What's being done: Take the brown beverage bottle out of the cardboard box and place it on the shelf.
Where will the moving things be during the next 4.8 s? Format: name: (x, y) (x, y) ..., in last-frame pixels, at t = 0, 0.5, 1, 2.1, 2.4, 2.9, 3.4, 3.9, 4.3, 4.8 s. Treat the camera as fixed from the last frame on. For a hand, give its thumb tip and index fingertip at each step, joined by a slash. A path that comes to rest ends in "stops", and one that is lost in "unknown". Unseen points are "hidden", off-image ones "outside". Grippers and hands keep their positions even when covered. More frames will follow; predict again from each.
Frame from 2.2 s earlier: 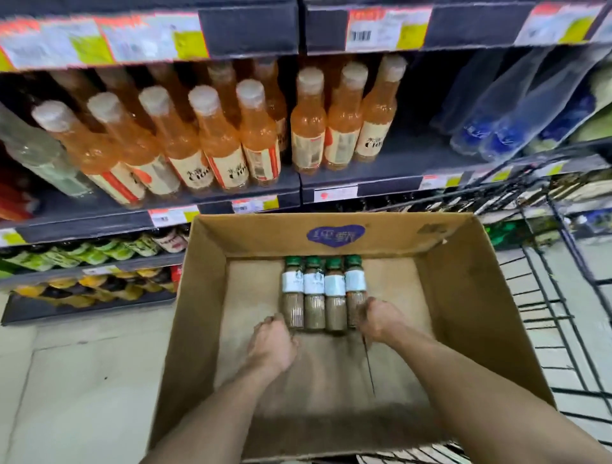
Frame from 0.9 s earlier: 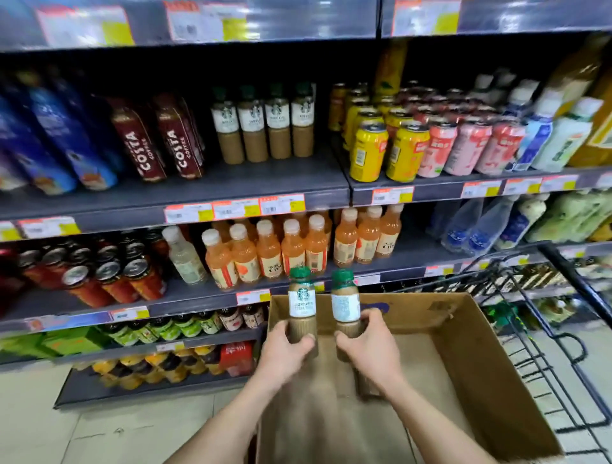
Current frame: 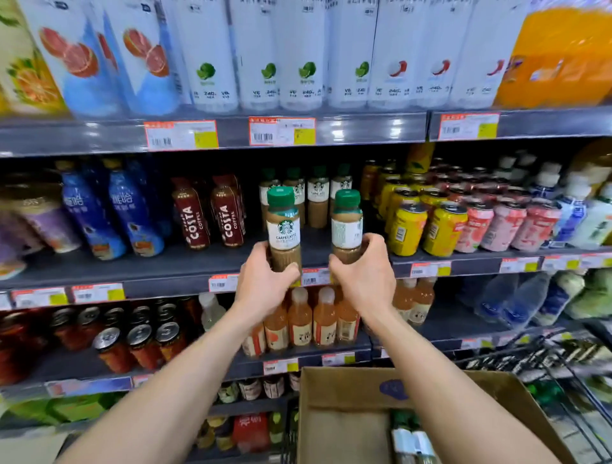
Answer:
brown Starbucks latte bottle with green cap: (284, 234) (286, 219) (288, 220) (315, 209) stops
brown Starbucks latte bottle with green cap: (347, 232) (346, 211) stops
left hand: (296, 265)/(280, 246) (294, 246)/(279, 236) (297, 245)/(285, 238) (322, 232)/(304, 228) (323, 231)/(304, 228) (327, 233)/(304, 229) (326, 277)/(318, 260) (349, 452)/(337, 423) outside outside
right hand: (332, 255)/(358, 241) (326, 224)/(358, 218) (333, 231)/(352, 226) (337, 240)/(358, 232) (340, 236)/(358, 230) (340, 237)/(358, 231) (340, 256)/(357, 238) (388, 426)/(397, 397) outside outside

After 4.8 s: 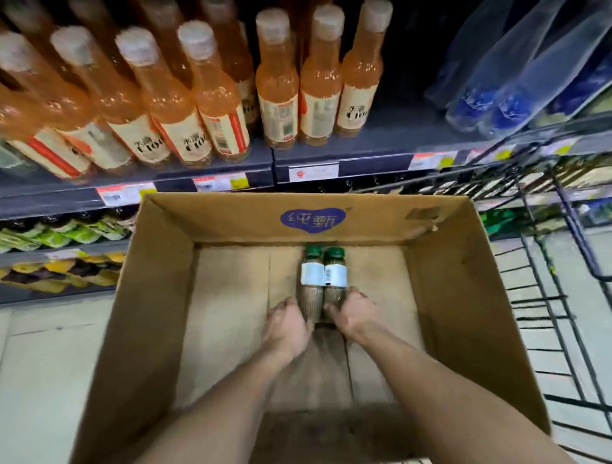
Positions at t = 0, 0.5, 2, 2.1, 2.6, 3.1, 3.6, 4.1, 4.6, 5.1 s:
brown Starbucks latte bottle with green cap: (312, 283) (311, 291) outside outside outside outside outside outside outside outside
brown Starbucks latte bottle with green cap: (335, 283) (335, 290) outside outside outside outside outside outside outside outside
left hand: (311, 316)/(296, 306) (323, 318)/(305, 311) outside outside outside outside outside outside outside outside
right hand: (327, 302)/(345, 297) (323, 314)/(339, 306) outside outside outside outside outside outside outside outside

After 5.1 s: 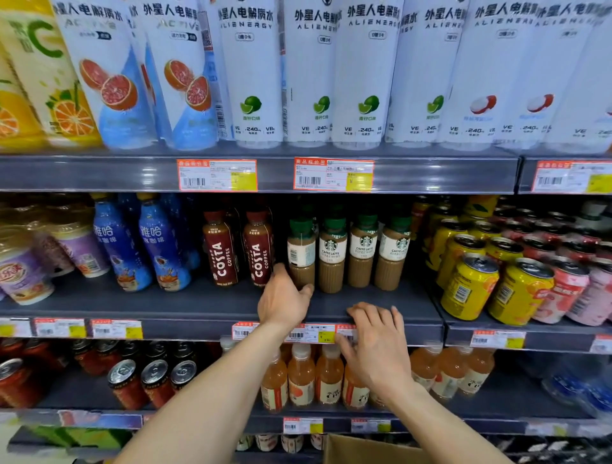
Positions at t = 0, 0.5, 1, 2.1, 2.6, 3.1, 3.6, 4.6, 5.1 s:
right hand: (339, 334)/(352, 314) (339, 334)/(351, 315) (330, 332)/(349, 315) (328, 280)/(347, 284) (379, 285)/(414, 266) (377, 278)/(396, 257) (378, 235)/(404, 187) (395, 189)/(399, 188) (384, 200)/(392, 199)

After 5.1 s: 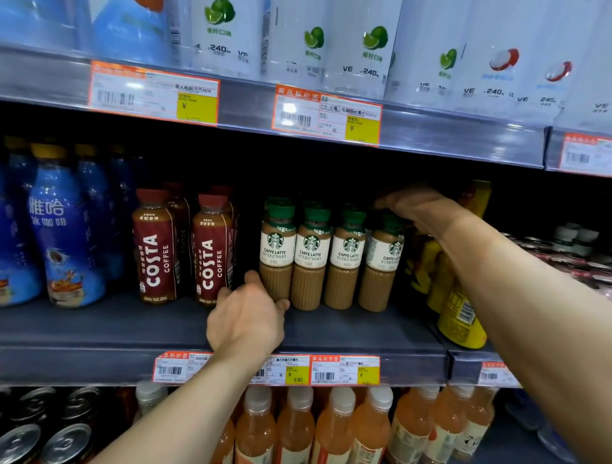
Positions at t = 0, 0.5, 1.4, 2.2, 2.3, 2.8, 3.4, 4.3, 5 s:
dark red Costa coffee bottle: (156, 247) (156, 247) (156, 247) (156, 247) (156, 247) (156, 247) (156, 247) (167, 240) (167, 241)
left hand: (287, 291)/(259, 284) (287, 290)/(260, 283) (287, 291)/(260, 284) (285, 291)/(256, 282) (285, 290)/(256, 281) (287, 293)/(256, 282) (193, 285)/(166, 266) (187, 283)/(148, 268) (185, 282)/(145, 268)
right hand: (367, 205)/(377, 205) (376, 207)/(371, 196) (346, 220)/(351, 198) (366, 286)/(382, 267) (367, 287)/(383, 268) (361, 288)/(383, 267) (248, 318)/(259, 297) (204, 286)/(234, 272) (203, 288)/(232, 277)

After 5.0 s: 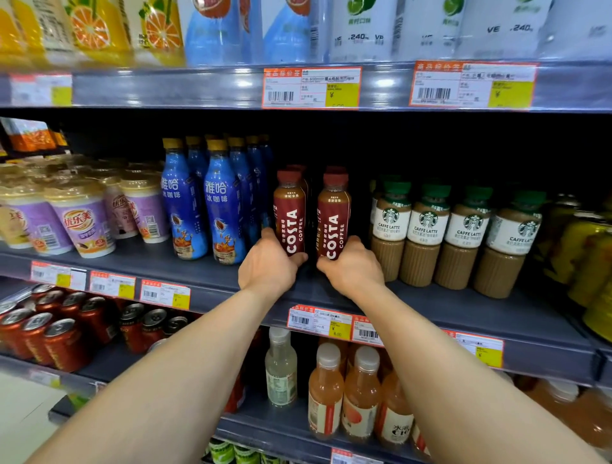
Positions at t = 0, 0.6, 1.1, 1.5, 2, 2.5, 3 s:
left hand: (305, 251)/(275, 238) (221, 253)/(199, 242) (203, 250)/(174, 237) stops
right hand: (320, 257)/(343, 250) (258, 272)/(270, 251) (215, 248)/(247, 238) (212, 251)/(244, 241) stops

